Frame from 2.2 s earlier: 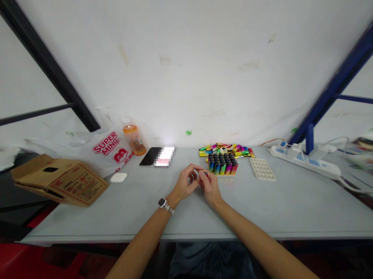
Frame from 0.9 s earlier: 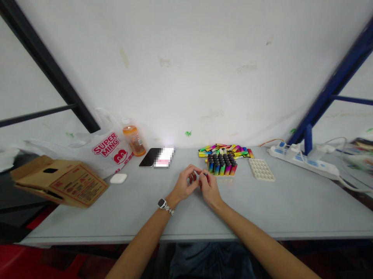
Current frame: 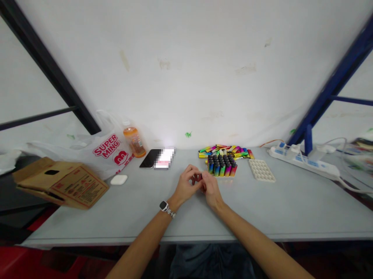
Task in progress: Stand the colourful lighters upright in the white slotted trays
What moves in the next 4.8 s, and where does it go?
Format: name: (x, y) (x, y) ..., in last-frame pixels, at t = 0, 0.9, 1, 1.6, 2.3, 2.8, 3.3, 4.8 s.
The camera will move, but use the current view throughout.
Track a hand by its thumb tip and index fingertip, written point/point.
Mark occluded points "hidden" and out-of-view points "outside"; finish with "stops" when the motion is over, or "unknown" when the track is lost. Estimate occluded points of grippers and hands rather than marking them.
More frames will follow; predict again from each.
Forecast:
slotted tray filled with lighters: (222, 167) (222, 167) (222, 167) (222, 166) (226, 168) (223, 166) (221, 166) (191, 161)
purple-red lighter: (198, 177) (213, 167) (213, 167) (212, 168) hidden hidden hidden hidden
left hand: (205, 180)/(203, 178) (215, 169)/(213, 167) (215, 170)/(213, 167) (214, 173)/(209, 173) (237, 178)/(230, 152) (225, 176)/(214, 146) (221, 177)/(213, 155) (185, 179)/(178, 165)
right hand: (203, 173)/(201, 183) (235, 174)/(233, 182) (235, 172)/(234, 181) (234, 166)/(235, 173) (221, 155)/(219, 149) (234, 167)/(229, 149) (226, 175)/(229, 153) (200, 170)/(201, 165)

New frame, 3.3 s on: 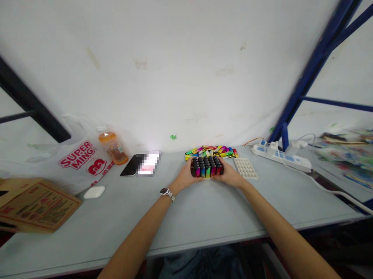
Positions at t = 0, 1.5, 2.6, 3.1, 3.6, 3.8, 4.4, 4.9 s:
slotted tray filled with lighters: (207, 168) (176, 165) (173, 151) stops
white slotted tray: (245, 168) (245, 168) (245, 168) (245, 168) (245, 168) (242, 165) (224, 188) (197, 181)
green-yellow lighter: hidden hidden (207, 171) (205, 169) (203, 168) (201, 164) stops
left hand: (206, 180)/(198, 158) (169, 186)/(162, 171) (174, 165)/(169, 158) (194, 177)/(198, 173) (205, 175)/(208, 169) (217, 175)/(220, 169) (222, 199)/(225, 173) (197, 192)/(192, 170)
right hand: (211, 178)/(214, 155) (186, 174)/(187, 169) (181, 159)/(184, 155) (209, 173)/(207, 168) (213, 171)/(212, 166) (231, 171)/(236, 161) (230, 199)/(226, 173) (204, 169)/(204, 164)

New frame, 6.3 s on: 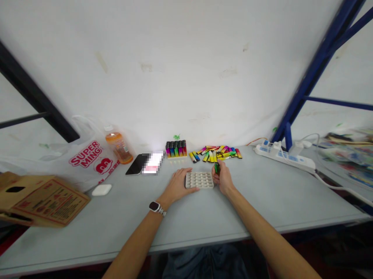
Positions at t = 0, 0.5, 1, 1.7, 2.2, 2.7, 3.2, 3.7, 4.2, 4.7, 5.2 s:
white slotted tray: (199, 181) (199, 180) (199, 180) (199, 180) (199, 180) (199, 180) (199, 180) (198, 180) (197, 180) (196, 179) (188, 181)
green-yellow lighter: (217, 168) (216, 169) (215, 171) (214, 170) (214, 170) (214, 171) (214, 168) (207, 168) (206, 168) (205, 167) (191, 157)
right hand: (217, 159)/(214, 173) (217, 162)/(214, 174) (215, 163)/(212, 175) (214, 160)/(211, 175) (215, 162)/(211, 174) (214, 162)/(210, 174) (214, 159)/(207, 163) (206, 167)/(206, 163) (206, 169)/(206, 163) (204, 172)/(203, 169) (200, 157)/(201, 158)

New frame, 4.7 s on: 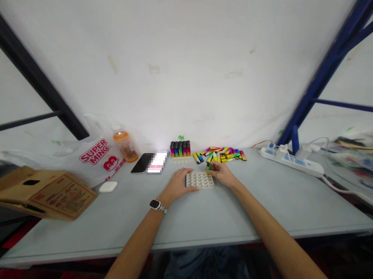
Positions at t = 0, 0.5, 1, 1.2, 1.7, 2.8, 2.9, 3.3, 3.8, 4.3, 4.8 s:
white slotted tray: (200, 180) (191, 181) (192, 180) (193, 180) (195, 177) (182, 168) stops
green-yellow lighter: (209, 168) (196, 157) stops
blue-yellow lighter: (200, 157) (200, 157) (202, 155) (211, 155) (217, 168) (205, 167) (206, 167) (205, 170) stops
left hand: (198, 190)/(193, 171) (190, 190)/(187, 172) (191, 190)/(187, 173) (192, 189)/(188, 172) (192, 184)/(188, 170) (205, 171)/(203, 163) (207, 171)/(205, 164) (206, 174)/(206, 166) stops
right hand: (207, 172)/(207, 170) (203, 158)/(204, 158) (202, 157)/(206, 156) (208, 155)/(211, 156) (213, 163)/(214, 168) (207, 159)/(204, 171) unknown

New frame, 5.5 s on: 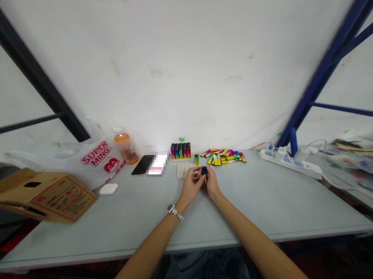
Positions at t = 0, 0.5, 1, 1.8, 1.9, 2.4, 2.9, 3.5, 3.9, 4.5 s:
blue-yellow lighter: (204, 172) (193, 168) (196, 159) stops
left hand: (205, 176)/(202, 168) (198, 169)/(197, 165) (199, 159)/(198, 156) (200, 162)/(196, 161) (200, 162)/(195, 161) (211, 169)/(215, 160) (218, 150)/(214, 150) (220, 155)/(216, 156) (226, 165)/(226, 158) (219, 175)/(222, 167)
right hand: (206, 165)/(200, 176) (203, 168)/(203, 169) (210, 165)/(208, 168) (217, 163)/(217, 166) (218, 163)/(218, 165) (218, 150)/(213, 147) (217, 152)/(214, 153) (218, 161)/(213, 158) (231, 159)/(231, 152) (225, 173)/(221, 160)

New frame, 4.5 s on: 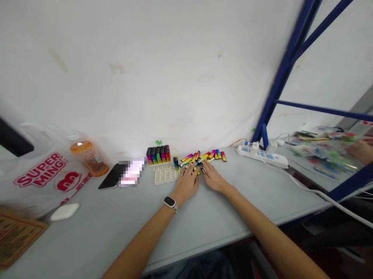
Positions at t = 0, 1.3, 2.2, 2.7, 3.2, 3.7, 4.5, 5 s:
green-yellow lighter: hidden (181, 176) (181, 176) (181, 176) (181, 176) (181, 176) (179, 175) (170, 171)
left hand: (199, 177)/(202, 168) (181, 177)/(182, 176) (183, 180)/(184, 177) (183, 179)/(185, 178) (182, 179)/(184, 178) (182, 180)/(185, 178) (179, 179)/(179, 174) (173, 172)/(172, 170)
right hand: (205, 174)/(201, 161) (180, 172)/(179, 183) unknown

